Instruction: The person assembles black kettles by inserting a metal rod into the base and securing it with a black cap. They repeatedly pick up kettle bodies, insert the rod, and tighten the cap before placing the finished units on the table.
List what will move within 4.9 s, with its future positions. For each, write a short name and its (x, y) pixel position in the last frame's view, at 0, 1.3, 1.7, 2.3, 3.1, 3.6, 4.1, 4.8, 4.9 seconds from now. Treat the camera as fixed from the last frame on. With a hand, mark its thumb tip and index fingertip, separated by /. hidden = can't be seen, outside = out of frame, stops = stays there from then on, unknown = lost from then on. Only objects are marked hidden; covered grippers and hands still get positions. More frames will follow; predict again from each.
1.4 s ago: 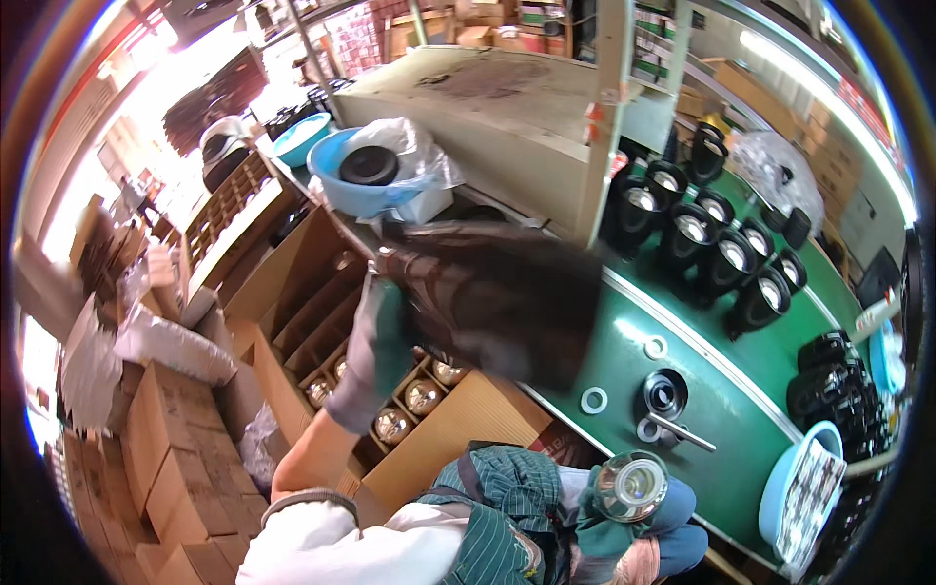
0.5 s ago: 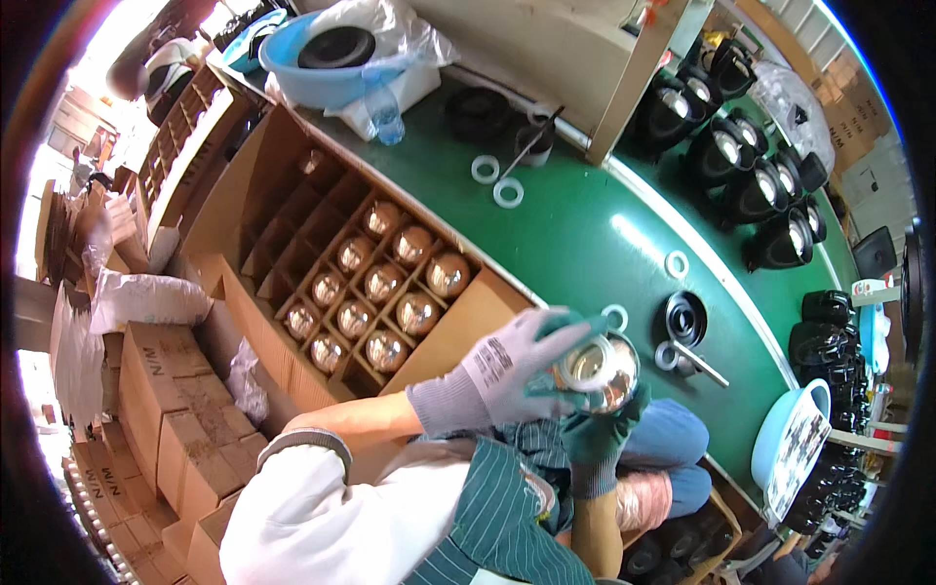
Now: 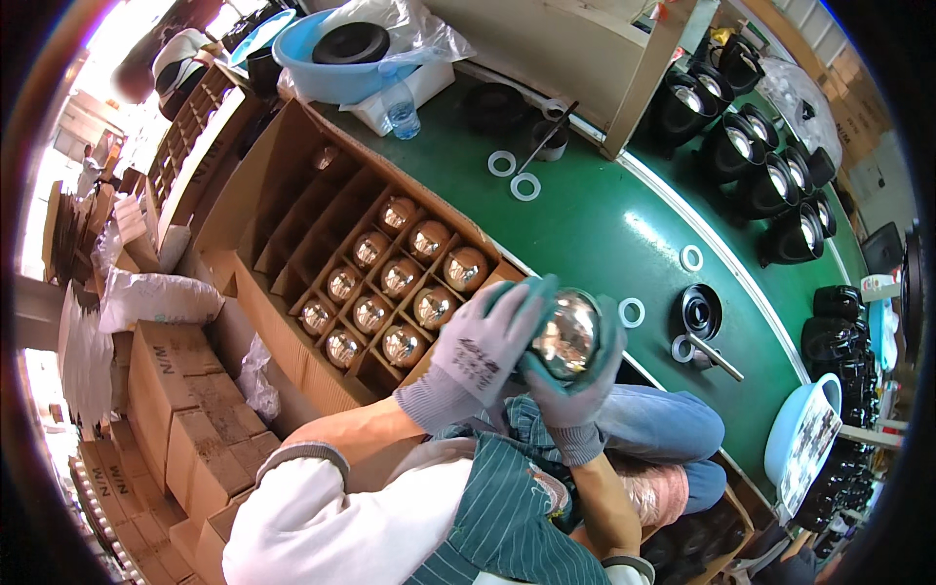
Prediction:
black kettle body: (794, 234) (794, 234) (792, 235) (726, 387) (600, 299) (607, 288) (673, 365) (702, 452) (689, 450)
round black base cap: (698, 312) (698, 312) (698, 312) (698, 312) (698, 312) (731, 309) (729, 425) (699, 500) (683, 493)
left hand: (521, 352)/(534, 287) (673, 276)/(694, 248) (781, 239)/(797, 233) (723, 348)/(760, 349) (595, 292)/(607, 281) (606, 300)/(616, 289) (635, 356)/(650, 350) (730, 414)/(749, 408) (721, 420)/(738, 418)
right hand: (520, 362)/(604, 306) (633, 404)/(655, 369) (705, 455)/(710, 430) (715, 437)/(748, 419) (701, 356)/(703, 341) (731, 314)/(742, 319) (690, 470)/(734, 451) (710, 506)/(727, 472) (690, 491)/(717, 475)

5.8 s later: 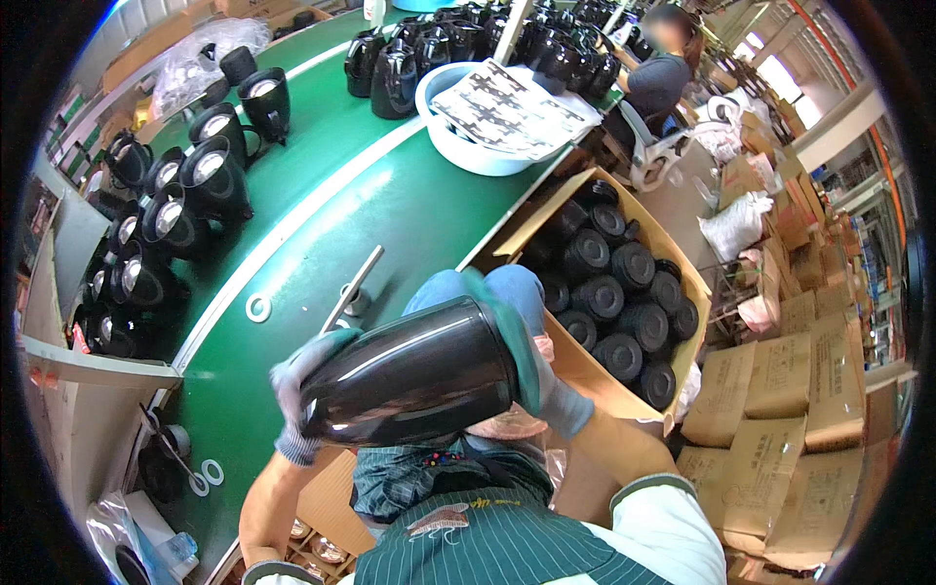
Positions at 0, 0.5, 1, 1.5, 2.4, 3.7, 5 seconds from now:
black kettle body: (409, 374) (413, 369) (424, 362) (498, 375) (459, 422) (459, 422) (397, 263)
round black base cap: (506, 351) (507, 337) (519, 336) (514, 338) (493, 375) (460, 391) (462, 213)
metal T-handle wrench: (352, 290) (352, 290) (352, 290) (352, 290) (460, 324) (479, 367) hidden
left hand: (352, 375)/(352, 347) (346, 357)/(338, 326) (377, 354)/(367, 313) (378, 349)/(361, 312) (479, 368)/(460, 307) (501, 317)/(517, 308) (381, 308)/(349, 261)
right hand: (485, 368)/(484, 279) (496, 357)/(488, 296) (522, 334)/(509, 300) (523, 381)/(503, 307) (492, 294)/(473, 288) (515, 473)/(520, 451) (486, 221)/(447, 221)

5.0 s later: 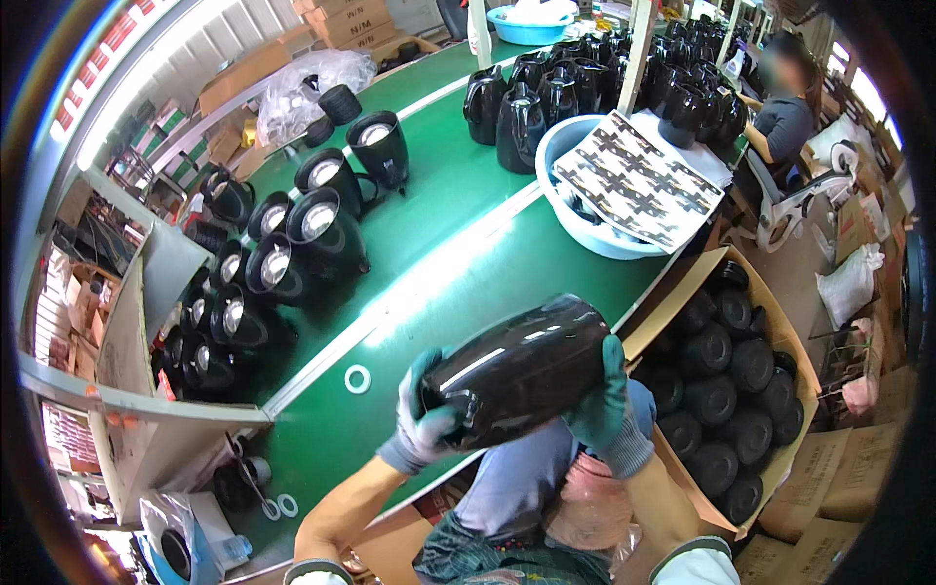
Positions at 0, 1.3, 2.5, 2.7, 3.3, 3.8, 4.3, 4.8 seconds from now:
black kettle body: (515, 373) (474, 158) stops
black kettle body: (379, 148) (375, 192) (528, 437) (503, 435) (501, 497) (528, 496) (561, 502) (544, 508)
round black base cap: hidden hidden (748, 474) (721, 463) (625, 549) (641, 520) (651, 495) (637, 501)
left hand: (487, 435)/(459, 390) (330, 233)/(337, 208) (502, 431)/(502, 385) (469, 443)/(477, 423) (451, 447)/(473, 440) (453, 453)/(459, 433) (477, 469)/(472, 449) (466, 472)/(473, 454)
right hand: (616, 347)/(574, 335) (510, 352)/(526, 279) (688, 466)/(706, 459) (694, 458)/(752, 454) outside/(631, 484) (594, 575)/(645, 435) (649, 484)/(633, 413) (626, 489)/(630, 422)

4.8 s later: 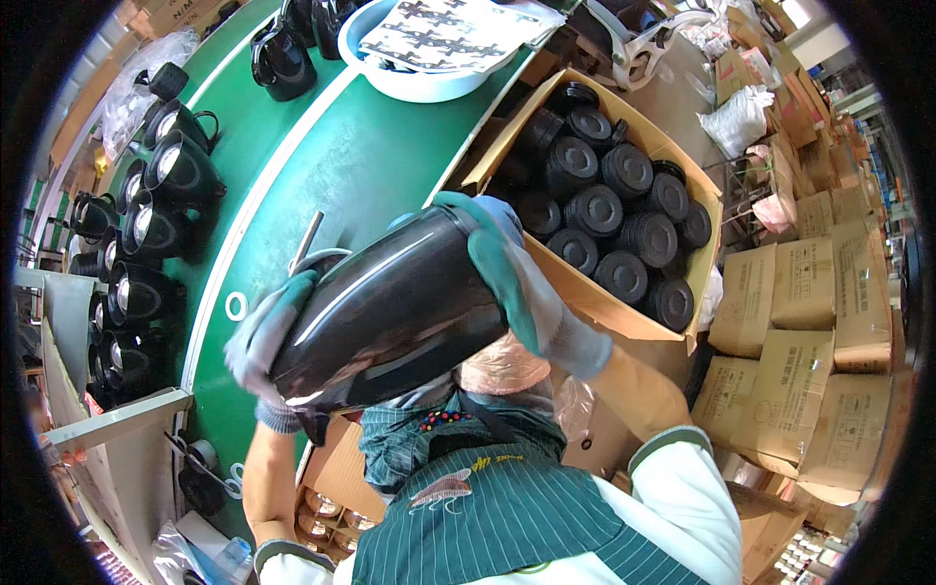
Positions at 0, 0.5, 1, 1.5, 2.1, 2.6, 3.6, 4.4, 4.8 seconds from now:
black kettle body: (388, 314) (376, 310) (378, 309) (364, 332) (428, 319) (452, 391) (436, 379) stops
round black base cap: (480, 263) (477, 269) (445, 262) (436, 286) (526, 262) (432, 350) (436, 369) (420, 356) (435, 363)
metal T-handle wrench: (306, 246) (306, 246) (306, 246) (306, 246) (306, 246) (300, 251) (436, 341) (456, 343) (459, 358)
left hand: (313, 317)/(307, 289) (313, 311)/(315, 292) (327, 323)/(324, 296) (321, 334)/(308, 299) (381, 338)/(347, 288) (312, 268)/(289, 248) (412, 335)/(396, 311) (513, 271)/(523, 287) (560, 282)/(553, 338)
right hand: (477, 268)/(458, 204) (491, 319)/(471, 203) (458, 308)/(432, 212) (433, 305)/(432, 226) (527, 299)/(516, 240) (422, 368)/(430, 294) (464, 317)/(442, 320) (399, 483)/(429, 446) (351, 457)/(371, 437)

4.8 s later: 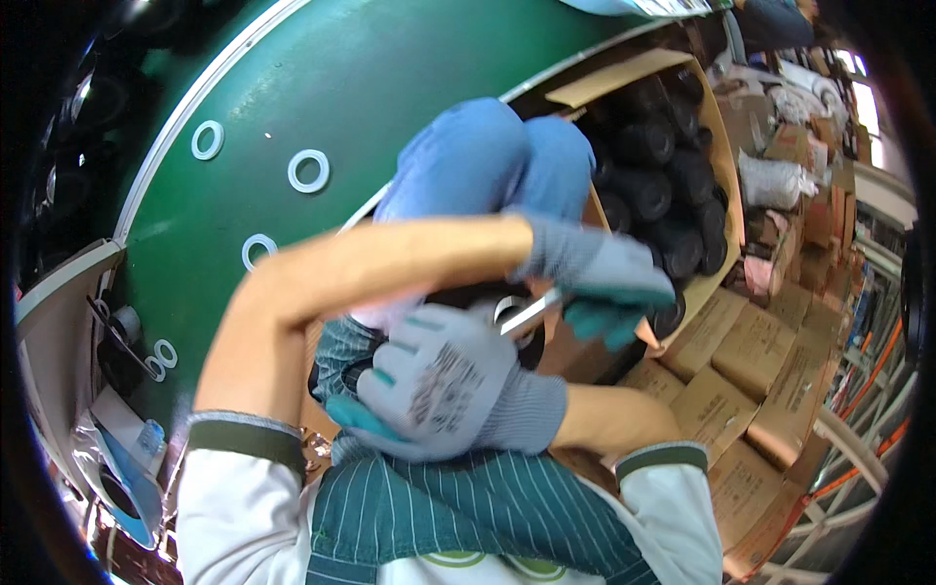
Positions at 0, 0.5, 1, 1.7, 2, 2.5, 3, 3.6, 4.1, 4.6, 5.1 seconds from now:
black kettle body: (490, 310) (477, 330) (455, 79) outside stops
black kettle body: hidden hidden hidden hidden hidden hidden (466, 183) (326, 222) (370, 241) (374, 266) (431, 276)
round black base cap: (505, 316) (486, 281) (582, 16) hidden hidden hidden hidden hidden hidden hidden hidden
round black base cap: hidden hidden hidden hidden hidden hidden (729, 313) (660, 266) (650, 323) (614, 344) (600, 298)
metal T-handle wrench: (526, 314) (269, 114) (276, 129) stops
left hand: (663, 282)/(623, 329) (163, 129)/(204, 103) (400, 244)/(351, 146) unknown
right hand: (357, 416)/(388, 390) (470, 365)/(511, 268) (615, 87)/(573, 54) (475, 30)/(421, 38) (474, 28)/(420, 37) unknown

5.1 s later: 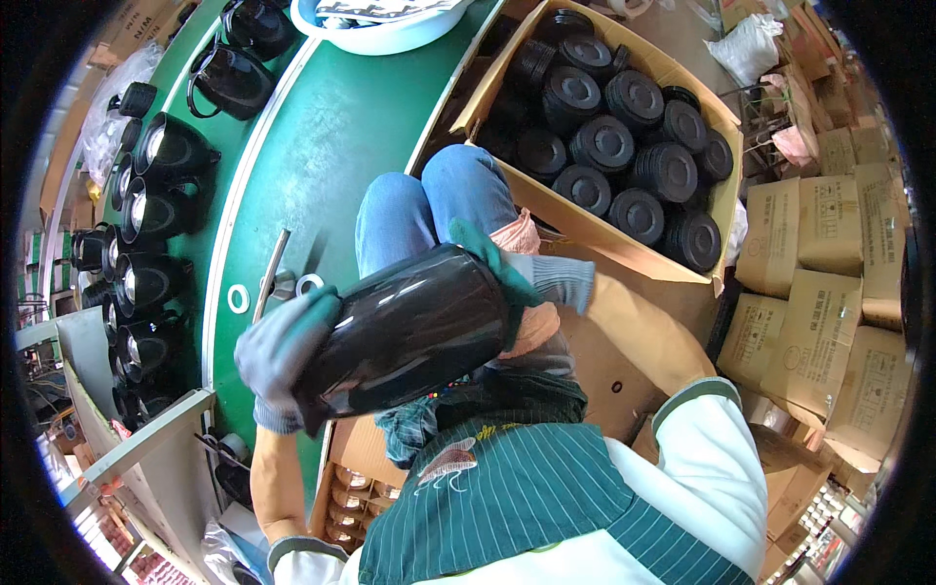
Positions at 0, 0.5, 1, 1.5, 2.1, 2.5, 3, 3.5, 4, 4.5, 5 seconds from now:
black kettle body: (407, 333) (395, 321) (362, 300) (481, 300) (466, 364) (466, 364) (466, 364) (466, 364) (466, 364) (466, 364) (458, 358)
round black base cap: (494, 290) (484, 263) (455, 253) (448, 260) (430, 333) (430, 333) (433, 356) (445, 345) (455, 336) (449, 345) (442, 329)
metal T-handle wrench: (273, 276) (273, 276) (273, 276) (273, 276) (397, 292) (457, 295) (419, 332) (419, 268) (392, 284) (440, 309) (278, 262)
left hand: (322, 333)/(324, 306) (314, 331)/(295, 303) (298, 326)/(273, 291) (372, 339)/(358, 307) (369, 337)/(357, 280) (439, 331)/(414, 296) (431, 241)/(466, 244) (460, 278)/(422, 219) (445, 340)/(378, 312) (447, 367)/(425, 292) (329, 290)/(285, 258)
right hand: (466, 302)/(437, 219) (469, 279)/(449, 227) (464, 308)/(431, 212) (487, 311)/(420, 220) (504, 226)/(437, 205) (485, 244)/(438, 230) (499, 463)/(498, 429) (429, 460)/(403, 418) (404, 235)/(380, 228) (472, 257)/(456, 253) (456, 382)/(450, 291)

